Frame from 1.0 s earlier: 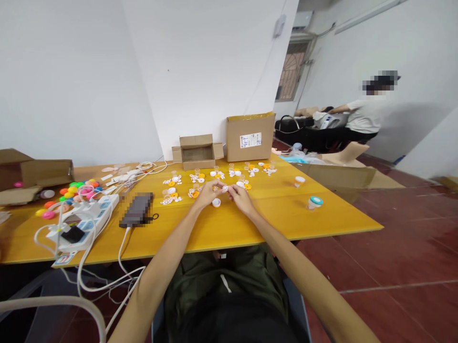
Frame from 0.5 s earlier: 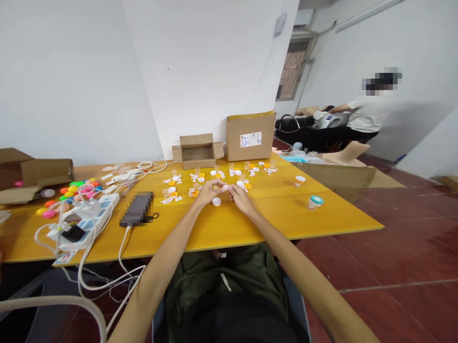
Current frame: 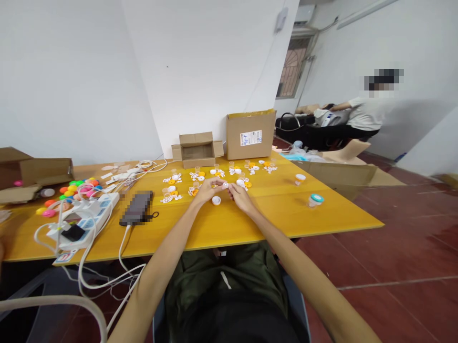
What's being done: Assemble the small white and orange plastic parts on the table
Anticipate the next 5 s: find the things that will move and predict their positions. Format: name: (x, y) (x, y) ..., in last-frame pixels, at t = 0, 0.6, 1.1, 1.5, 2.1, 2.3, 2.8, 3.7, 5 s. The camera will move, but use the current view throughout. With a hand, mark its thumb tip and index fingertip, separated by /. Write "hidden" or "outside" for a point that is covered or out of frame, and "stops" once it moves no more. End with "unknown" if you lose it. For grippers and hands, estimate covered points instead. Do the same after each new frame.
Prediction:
left hand: (229, 187)/(227, 185) (226, 187)/(227, 186) (223, 188)/(226, 185) (221, 187)/(225, 187) (219, 185)/(221, 184) (217, 187)/(220, 187) (216, 188)/(220, 186) (212, 190)/(220, 187) (209, 188)/(219, 186)
right hand: (224, 183)/(227, 194) (224, 183)/(229, 194) (224, 183)/(229, 194) (224, 183)/(227, 194) (222, 185)/(224, 195) (224, 185)/(225, 194) (223, 192)/(221, 193) (225, 194)/(218, 192) (226, 195)/(217, 191)

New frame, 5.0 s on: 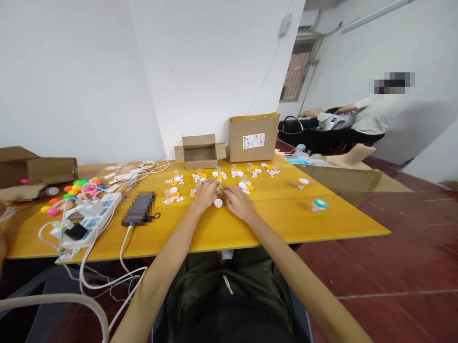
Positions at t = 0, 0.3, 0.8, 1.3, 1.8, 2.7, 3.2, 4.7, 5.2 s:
small white plastic cap: (218, 203) (218, 203) (218, 203) (218, 203) (218, 203) (218, 203) (218, 203) (220, 201) (226, 194)
right hand: (228, 198)/(219, 194) (229, 197)/(221, 192) (229, 197)/(220, 192) (228, 198)/(219, 193) (227, 195)/(220, 194) (226, 197)/(218, 187) (229, 195)/(222, 186) (218, 204)/(216, 201) (225, 196)/(225, 198)

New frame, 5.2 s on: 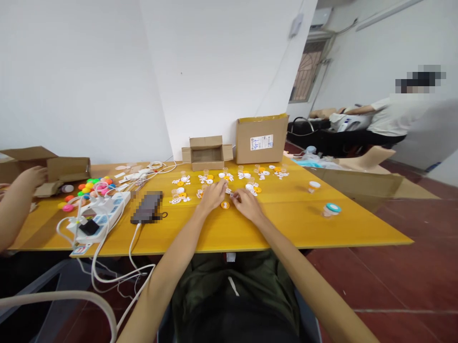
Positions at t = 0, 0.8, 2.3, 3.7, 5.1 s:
round orange plastic part: hidden hidden (227, 194) (221, 184) (229, 190)
left hand: (225, 186)/(227, 186) (224, 185)/(225, 188) (227, 200)/(231, 194) (220, 189)/(220, 183) (223, 194)/(226, 187)
right hand: (232, 197)/(232, 200) (226, 202)/(223, 208) (231, 197)/(226, 198) (230, 199)/(228, 202) unknown

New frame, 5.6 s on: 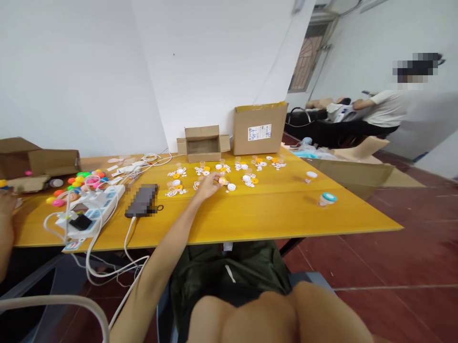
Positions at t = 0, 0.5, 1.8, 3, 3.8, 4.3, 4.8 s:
left hand: (219, 185)/(222, 179) (220, 185)/(223, 179) (222, 190)/(230, 184) (218, 183)/(220, 174) (226, 188)/(226, 180) (232, 186)/(228, 181) (232, 184)/(226, 182)

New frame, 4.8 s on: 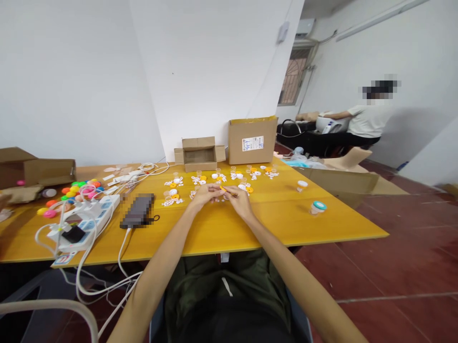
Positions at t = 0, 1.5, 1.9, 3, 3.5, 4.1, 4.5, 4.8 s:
round orange plastic part: (223, 191) (228, 203) (228, 202) hidden hidden (229, 202) stops
left hand: (228, 193)/(222, 191) (222, 188)/(216, 189) (219, 193)/(219, 194) (220, 196)/(222, 198) (216, 197)/(224, 200) (217, 196)/(224, 198) (226, 196)/(225, 192) (234, 206)/(233, 193)
right hand: (221, 192)/(216, 190) (227, 206)/(224, 207) (227, 203)/(222, 202) (224, 196)/(221, 199) (220, 205)/(219, 207) (221, 204)/(219, 206) (237, 191)/(232, 191) (246, 189)/(244, 183)

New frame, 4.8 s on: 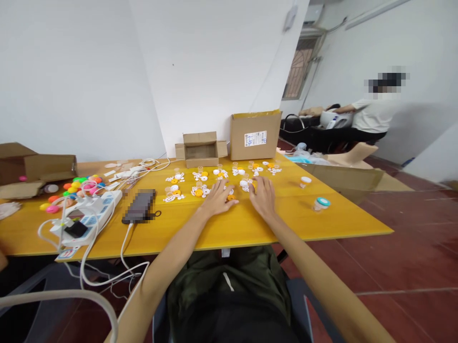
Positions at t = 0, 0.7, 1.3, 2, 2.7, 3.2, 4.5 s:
bunch of white and orange parts: (248, 185) (251, 181) (256, 180) (265, 180) (268, 184) stops
left hand: (236, 202)/(235, 189) (235, 200)/(233, 185) (234, 199)/(232, 187) (232, 192)/(231, 182) (210, 176)/(212, 170) (211, 176)/(213, 171) (215, 177)/(217, 173)
right hand: (248, 185)/(246, 179) (230, 182)/(235, 176) (241, 181)/(243, 181) (250, 178)/(254, 175) (212, 201)/(211, 182) (213, 187)/(213, 186) (232, 185)/(235, 185)

